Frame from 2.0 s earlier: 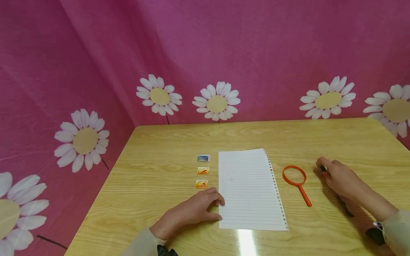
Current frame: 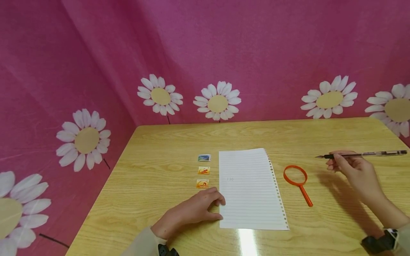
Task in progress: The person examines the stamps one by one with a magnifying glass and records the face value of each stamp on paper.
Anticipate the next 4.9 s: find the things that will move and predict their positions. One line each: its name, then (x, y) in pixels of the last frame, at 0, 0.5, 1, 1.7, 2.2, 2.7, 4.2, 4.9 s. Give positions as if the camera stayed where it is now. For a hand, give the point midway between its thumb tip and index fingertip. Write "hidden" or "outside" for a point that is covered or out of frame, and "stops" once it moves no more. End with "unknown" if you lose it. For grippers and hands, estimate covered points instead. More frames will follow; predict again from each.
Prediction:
black ballpoint pen: (360, 154) (334, 161) (300, 162) (281, 163) (272, 165) (269, 165) stops
right hand: (327, 155) (308, 163) (279, 166) (263, 168) (256, 170) stops

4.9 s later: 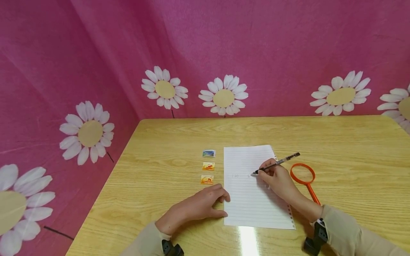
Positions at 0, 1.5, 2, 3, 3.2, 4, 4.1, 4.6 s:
black ballpoint pen: (275, 164) (279, 165) (287, 165) (321, 168) (330, 169) (369, 175) (372, 176) (374, 174)
right hand: (260, 169) (262, 167) (267, 167) (294, 167) (301, 166) (334, 169) (336, 169) (340, 168)

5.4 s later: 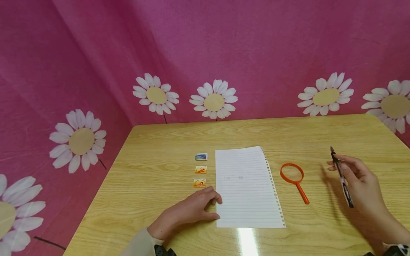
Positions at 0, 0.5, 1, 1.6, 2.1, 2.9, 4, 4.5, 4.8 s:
black ballpoint pen: (341, 176) (332, 174) (325, 181) (320, 186) (321, 187) (323, 185) stops
left hand: (222, 208) (222, 207) (222, 207) (222, 207) (223, 205) (210, 175) (199, 156) stops
right hand: (332, 158) (328, 159) (317, 164) (309, 172) (309, 172) (300, 182) (297, 191) (299, 192) (301, 190)

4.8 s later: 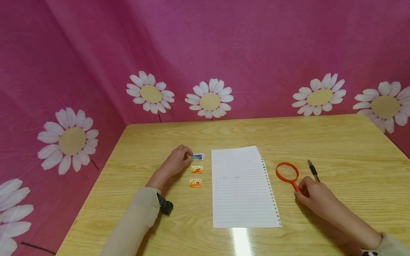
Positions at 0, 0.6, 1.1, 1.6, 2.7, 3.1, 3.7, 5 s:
orange magnifying glass: (291, 181) (291, 180) (291, 176) (287, 165) (267, 162) (252, 162) (231, 160) (211, 161)
right hand: (296, 189) (296, 189) (296, 184) (295, 175) (277, 169) (260, 166) (242, 165) (224, 166)

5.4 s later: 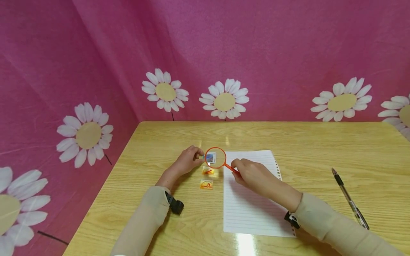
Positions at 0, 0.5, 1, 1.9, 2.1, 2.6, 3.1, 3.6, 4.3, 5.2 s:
orange magnifying glass: (224, 164) (224, 164) (223, 165) (227, 164) (230, 164) (240, 163) (255, 162) (275, 162) (292, 164) (308, 167)
right hand: (237, 168) (236, 169) (236, 169) (240, 169) (243, 169) (252, 169) (266, 169) (285, 170) (301, 174) (318, 177)

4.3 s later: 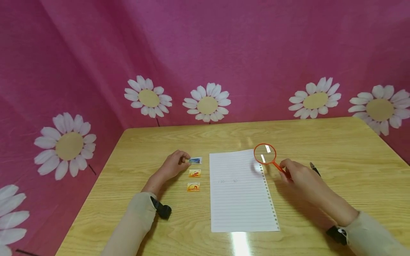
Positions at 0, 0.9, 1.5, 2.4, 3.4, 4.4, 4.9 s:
orange magnifying glass: (272, 161) (287, 163) (289, 169) (288, 175) stops
left hand: (193, 160) (193, 160) (193, 160) (193, 160) (193, 159) (211, 189) (213, 209)
right hand: (281, 170) (296, 171) (294, 175) (293, 183) (291, 186) (306, 169) (310, 168)

